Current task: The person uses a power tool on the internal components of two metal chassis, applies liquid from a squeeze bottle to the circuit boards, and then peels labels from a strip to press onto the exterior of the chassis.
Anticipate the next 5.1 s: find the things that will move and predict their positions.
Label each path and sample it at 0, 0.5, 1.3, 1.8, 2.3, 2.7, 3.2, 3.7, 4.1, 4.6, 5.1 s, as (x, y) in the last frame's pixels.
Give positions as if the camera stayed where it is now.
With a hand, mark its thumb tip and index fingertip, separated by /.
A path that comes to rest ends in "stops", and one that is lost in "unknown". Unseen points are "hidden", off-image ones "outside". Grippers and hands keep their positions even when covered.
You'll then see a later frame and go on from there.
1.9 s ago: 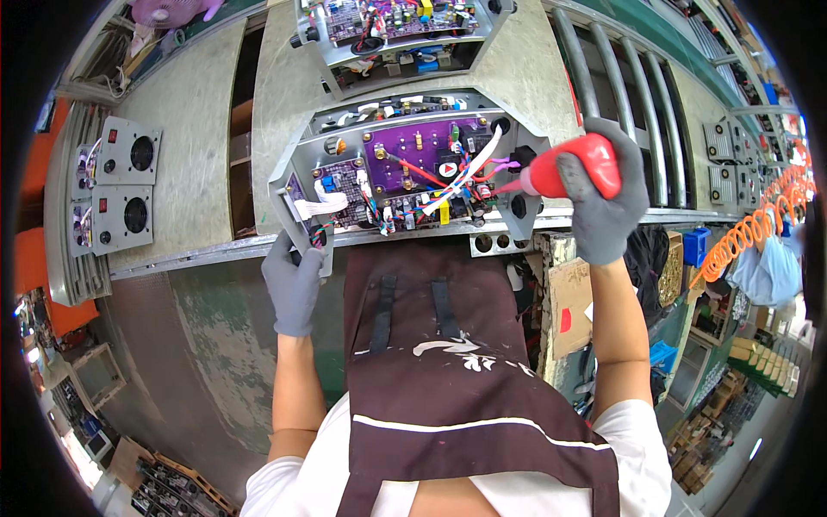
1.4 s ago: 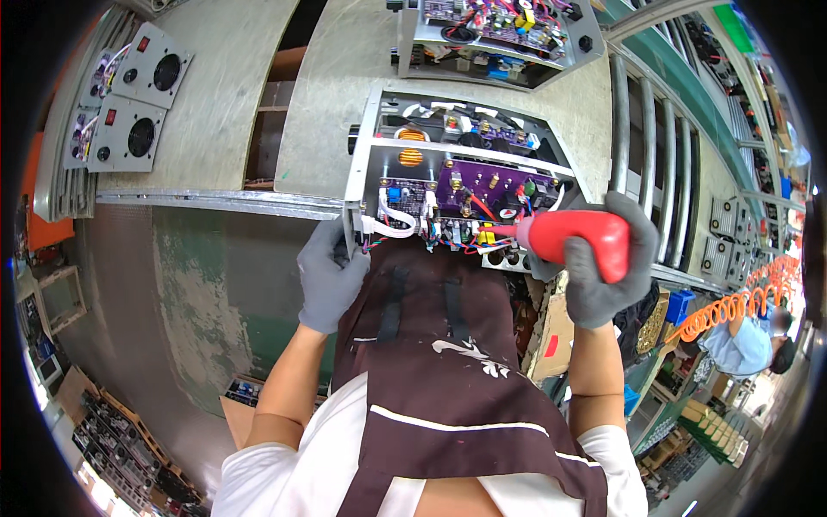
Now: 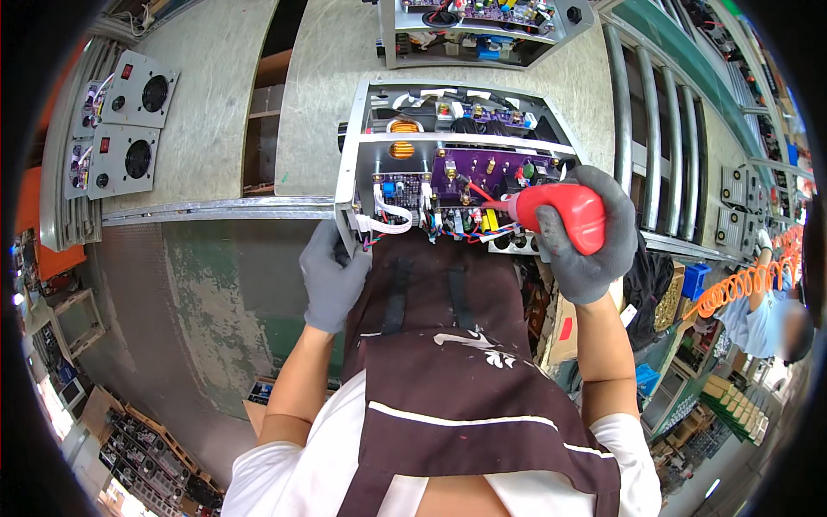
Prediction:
red squeeze bottle: (557, 212) (534, 233) (544, 229) (544, 223) (536, 228) (535, 230) (537, 233) (522, 237) (525, 216) (480, 176) (485, 155)
open metal chassis with purple circuit board: (452, 171) (459, 172) (450, 172) (451, 166) (448, 167) (448, 166) (444, 168) (445, 167) (456, 160) (417, 161) (410, 163)
left hand: (361, 247)/(354, 233) (361, 250)/(351, 236) (356, 253)/(346, 242) (352, 246)/(344, 229) (349, 245)/(342, 228) (349, 244)/(342, 227) (347, 245)/(340, 228) (347, 242)/(339, 224) (350, 229)/(343, 210) (366, 202)/(353, 185) (375, 201)/(360, 179)
right hand: (536, 209)/(584, 169) (511, 241)/(564, 196) (521, 242)/(588, 205) (536, 232)/(582, 202) (520, 231)/(574, 208) (514, 234)/(564, 210) (526, 232)/(567, 207) (498, 237)/(547, 208) (525, 210)/(562, 187) (470, 170)/(497, 109) (481, 142)/(497, 86)

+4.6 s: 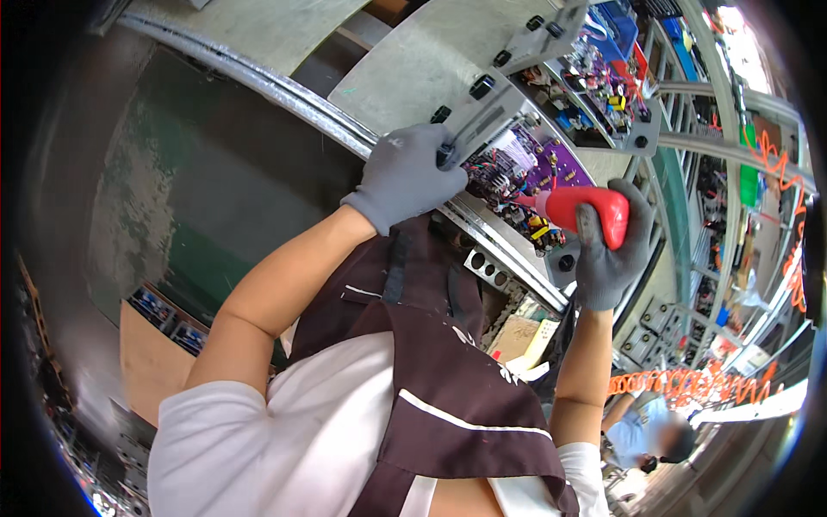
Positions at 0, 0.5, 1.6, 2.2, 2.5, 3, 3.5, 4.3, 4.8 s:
red squeeze bottle: (581, 211) (582, 200) (618, 285) (543, 266) (566, 273) (569, 292) (573, 295) (594, 308) (574, 243)
open metal chassis with purple circuit board: (523, 168) (521, 166) (543, 160) (558, 174) (560, 178) (560, 180) (559, 185) (563, 185) (563, 173)
left hand: (460, 168)/(446, 146) (461, 172)/(450, 145) (523, 205)/(476, 190) (541, 222)/(488, 214) (539, 220)/(489, 215) (527, 216)/(488, 208) (527, 207)/(490, 206) (499, 226)/(530, 144) (489, 218)/(516, 138)
right hand: (579, 203)/(618, 183) (591, 192)/(619, 169) (600, 283)/(663, 289) (536, 274)/(548, 259) (548, 272)/(579, 258) (545, 286)/(587, 298) (549, 287)/(595, 301) (592, 308)/(607, 303) (563, 240)/(590, 236)

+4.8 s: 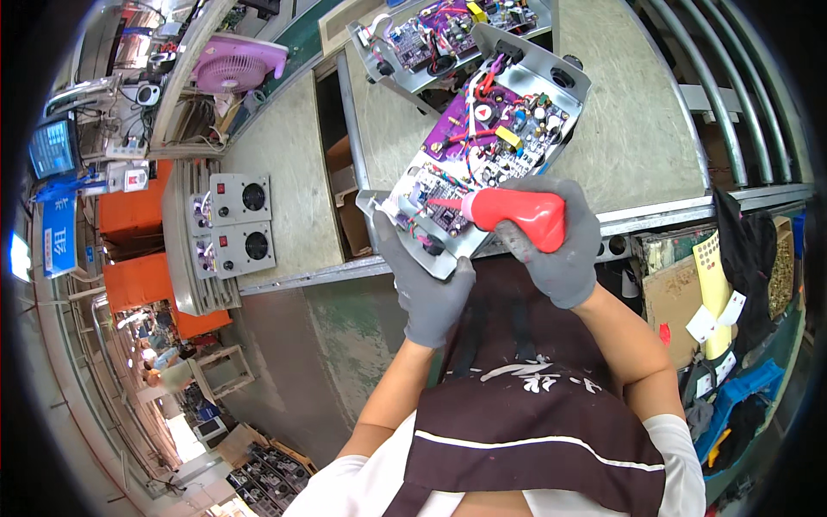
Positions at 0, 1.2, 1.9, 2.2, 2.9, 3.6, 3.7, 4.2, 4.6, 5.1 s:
red squeeze bottle: (514, 213) (481, 193) (489, 198) (489, 205) (502, 229) (454, 249) (468, 233) (457, 235) (464, 240) (645, 229)
open metal chassis with purple circuit board: (476, 149) (487, 142) (475, 140) (467, 144) (453, 160) (453, 160) (452, 162) (455, 163) (462, 159) (450, 222)
left hand: (461, 259)/(382, 213) (445, 218)/(424, 187) (385, 226)/(381, 208) (369, 234)/(362, 213) (349, 267)/(340, 227) (476, 275)/(390, 248) (471, 256)/(385, 236) (467, 248)/(386, 230) (464, 251)/(392, 228) (409, 283)/(377, 251)
right hand: (499, 225)/(525, 184) (463, 201)/(481, 155) (470, 209)/(489, 164) (476, 213)/(492, 168) (483, 246)/(506, 188) (452, 267)/(439, 226) (457, 250)/(461, 200) (445, 256)/(437, 211) (447, 257)/(444, 215) (680, 246)/(660, 184)

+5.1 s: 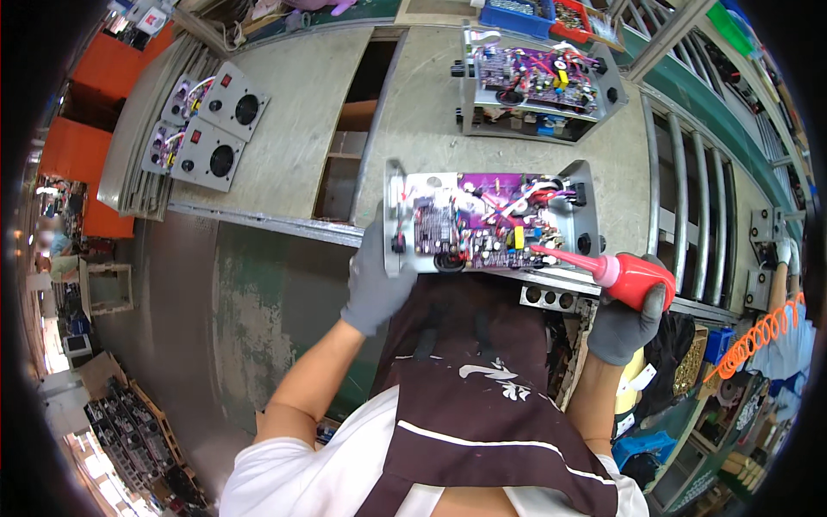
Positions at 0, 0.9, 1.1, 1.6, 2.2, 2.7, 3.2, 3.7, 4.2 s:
red squeeze bottle: (633, 279) (463, 264) (460, 270) (583, 283) (621, 330) (663, 372) stops
open metal chassis with purple circuit board: (488, 220) (498, 178) (499, 177) (499, 181) (523, 192) (481, 185) (421, 183) (451, 160) (439, 157)
left hand: (408, 260)/(392, 217) (422, 142)/(417, 140) (423, 142)/(422, 136) (417, 140)/(421, 130) (442, 155)/(445, 114) (373, 181)/(377, 136) (318, 193)/(320, 176) (321, 206)/(314, 178) (269, 186)/(282, 179)
right hand: (660, 292)/(648, 257) (453, 274)/(473, 251) (452, 279)/(464, 257) (619, 284)/(591, 269) (623, 353)/(619, 320) (654, 379)/(676, 377) (486, 244)/(472, 246) (499, 214)/(484, 209) (555, 164)/(539, 156)

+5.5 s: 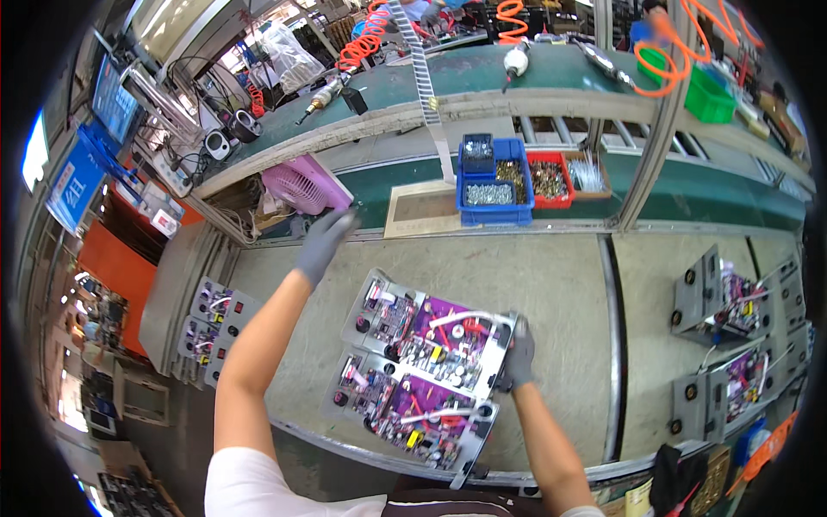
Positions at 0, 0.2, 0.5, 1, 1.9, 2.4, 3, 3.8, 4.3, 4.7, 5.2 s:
long strip of barcode labels: (424, 84) (424, 84) (443, 78) (432, 86) (401, 72) (383, 37) (389, 41) (380, 56) stops
small barcode label: hidden hidden hidden hidden hidden hidden hidden (399, 167) (389, 125) (391, 128) (379, 157)
left hand: (349, 218)/(353, 209) (419, 136)/(421, 136) (469, 151)/(472, 152) (463, 211)/(474, 208) (430, 165)/(449, 157) (420, 153)/(440, 156) (416, 150)/(428, 150) (355, 391)/(349, 361) (380, 414)/(359, 377) (355, 405)/(340, 371) (360, 372)/(345, 353)
right hand: (519, 319)/(501, 319) (527, 325)/(509, 323) (541, 256)/(542, 241) (479, 205)/(472, 179) (488, 220)/(498, 147) (453, 185)/(448, 123) (423, 184)/(421, 142) (413, 178)/(418, 148) (396, 132)/(405, 112) (398, 134)/(407, 116) (391, 153)/(385, 142)

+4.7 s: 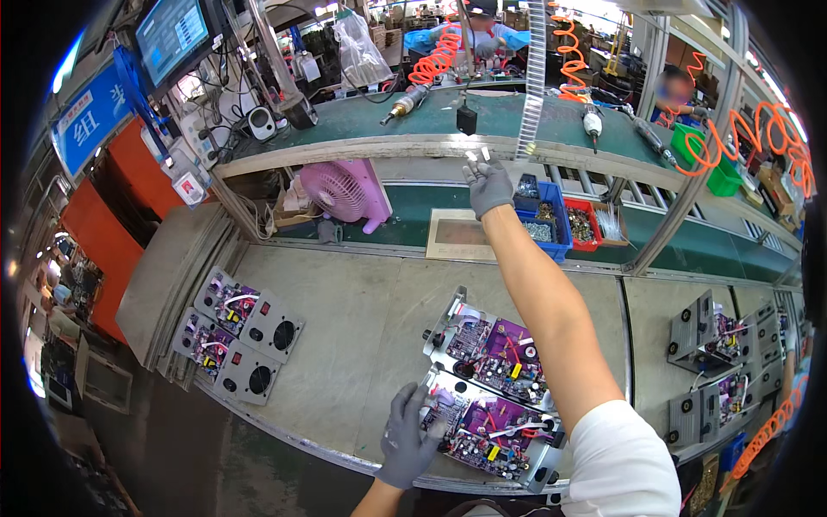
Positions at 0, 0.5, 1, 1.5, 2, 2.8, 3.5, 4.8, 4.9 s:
open metal chassis with purple circuit board: (488, 433) (487, 433) (503, 442) (479, 412) (466, 441) (487, 445) (497, 453) (517, 459) (518, 460)
small barcode label: (470, 156) (474, 184) (614, 362) (589, 418) (560, 466) (536, 474) hidden hidden hidden
left hand: (447, 422)/(423, 390) (432, 391)/(410, 372) (482, 397)/(473, 379) (548, 447)/(538, 436) (521, 483)/(519, 473) (525, 483)/(523, 472) (529, 481)/(520, 476) (511, 487)/(508, 480) (514, 484)/(509, 479)
right hand: (479, 165)/(486, 149) (488, 183)/(481, 171) (625, 364)/(619, 355) (602, 415)/(594, 395) (567, 471)/(575, 425) (543, 472)/(569, 421) (539, 470)/(578, 422) (582, 427)/(582, 419) (582, 429)/(581, 421)

